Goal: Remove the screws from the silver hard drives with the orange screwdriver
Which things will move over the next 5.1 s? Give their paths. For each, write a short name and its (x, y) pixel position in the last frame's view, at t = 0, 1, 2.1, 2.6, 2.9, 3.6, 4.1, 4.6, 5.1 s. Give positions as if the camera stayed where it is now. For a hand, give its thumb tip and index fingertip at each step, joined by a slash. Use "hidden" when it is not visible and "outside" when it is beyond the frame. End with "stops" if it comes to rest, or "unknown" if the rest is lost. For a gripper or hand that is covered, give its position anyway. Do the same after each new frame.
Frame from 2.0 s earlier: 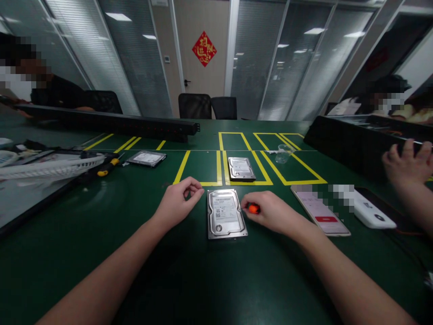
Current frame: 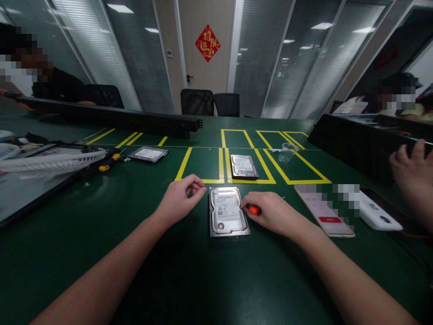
orange screwdriver: (254, 209) (253, 209) (271, 185) (269, 186) (267, 186) (256, 183) stops
left hand: (204, 189)/(204, 189) (205, 189)/(204, 189) (205, 213)/(217, 197) stops
right hand: (248, 211)/(243, 212) (249, 212)/(243, 212) (280, 169)/(273, 180) (275, 170)/(270, 181) (274, 169)/(269, 181) (256, 167)/(255, 174) (255, 167)/(258, 171) stops

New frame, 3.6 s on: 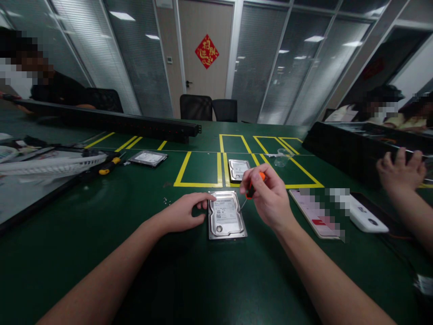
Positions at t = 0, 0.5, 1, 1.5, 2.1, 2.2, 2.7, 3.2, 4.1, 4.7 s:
right hand: (253, 173)/(252, 179) (252, 172)/(255, 176) (252, 172)/(257, 176) (252, 173)/(257, 176) (261, 169)/(254, 170) (265, 168)/(251, 172) (263, 169)/(252, 174) (261, 170)/(252, 176) (264, 172)/(251, 175) (255, 174)/(256, 177)

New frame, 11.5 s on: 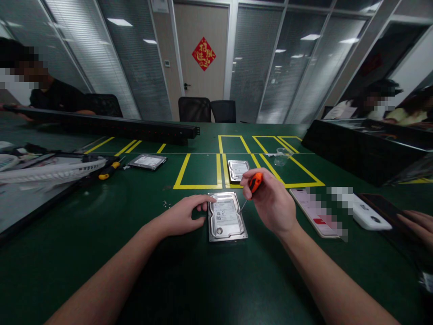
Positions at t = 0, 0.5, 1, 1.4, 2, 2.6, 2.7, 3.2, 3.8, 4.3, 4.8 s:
orange screwdriver: (254, 185) (252, 185) (255, 193) (236, 223) (234, 227) (235, 223) stops
left hand: (205, 219)/(216, 203) (204, 219)/(216, 202) (184, 197)/(189, 191) (160, 201)/(160, 203) (164, 201)/(164, 204) (161, 200)/(163, 202) (161, 199)/(162, 202) (160, 197)/(161, 200) (158, 197)/(160, 200) (165, 194)/(165, 196) (212, 225)/(215, 231)
right hand: (263, 172)/(249, 178) (255, 176)/(247, 179) (236, 197)/(237, 193) (227, 252)/(222, 220) (231, 243)/(220, 219) (231, 239)/(222, 218) (231, 239)/(223, 219) (231, 241)/(226, 222) stops

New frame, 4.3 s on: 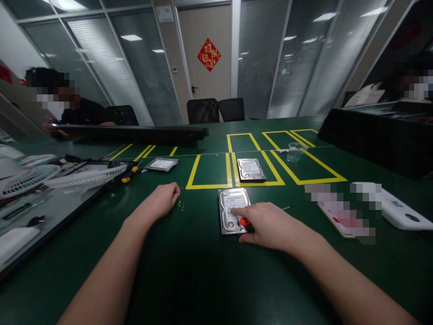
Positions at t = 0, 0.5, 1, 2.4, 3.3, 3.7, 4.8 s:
orange screwdriver: (245, 221) (246, 221) (245, 221) (246, 222) (245, 222) (248, 216) (230, 204)
left hand: (179, 194)/(179, 196) (223, 223)/(226, 229) (223, 232)/(225, 237) (223, 232)/(224, 237) (223, 233)/(221, 235) (219, 232)/(225, 225) (223, 242)/(225, 225)
right hand: (243, 240)/(238, 221) (242, 240)/(237, 220) (243, 239)/(238, 221) (243, 239)/(239, 221) (243, 238)/(238, 222) (239, 228)/(236, 214) (237, 191)/(226, 204)

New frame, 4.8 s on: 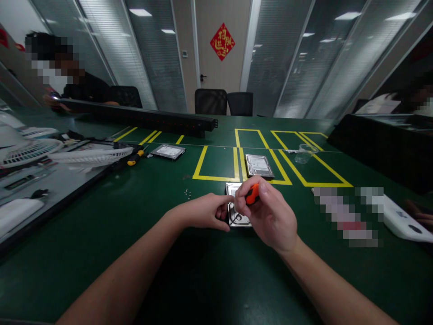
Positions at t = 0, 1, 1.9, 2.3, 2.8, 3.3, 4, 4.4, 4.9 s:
right hand: (260, 183)/(247, 196) (263, 183)/(249, 196) (260, 186)/(247, 199) (259, 186)/(246, 198) (259, 183)/(244, 194) (255, 183)/(239, 192) (248, 188)/(244, 190) (248, 186)/(249, 189) (247, 187)/(250, 187)

